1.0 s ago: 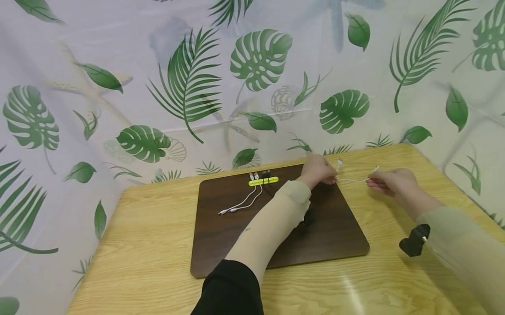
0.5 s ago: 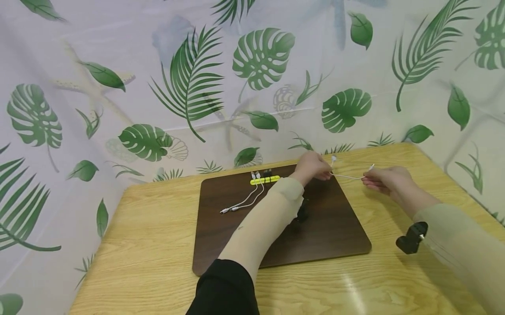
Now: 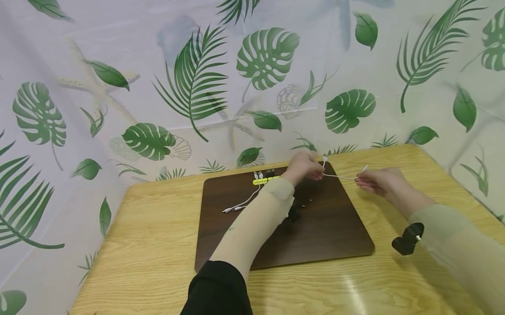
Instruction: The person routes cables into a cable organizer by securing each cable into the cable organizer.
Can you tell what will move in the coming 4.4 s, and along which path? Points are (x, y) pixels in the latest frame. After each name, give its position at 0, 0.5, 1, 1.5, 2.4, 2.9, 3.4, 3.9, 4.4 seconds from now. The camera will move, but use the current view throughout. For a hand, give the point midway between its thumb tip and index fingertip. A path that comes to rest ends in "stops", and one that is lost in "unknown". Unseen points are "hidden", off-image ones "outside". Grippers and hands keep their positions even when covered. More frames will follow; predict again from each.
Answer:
white USB cable: (338, 177) (329, 176) (320, 176) (309, 178) (297, 180) (295, 182) (292, 185) stops
left hand: (325, 169) (317, 170) (308, 169) (297, 172) (288, 174) (283, 174) stops
right hand: (357, 173) (348, 173) (339, 174) (330, 176) (317, 180) (313, 182) (311, 186) stops

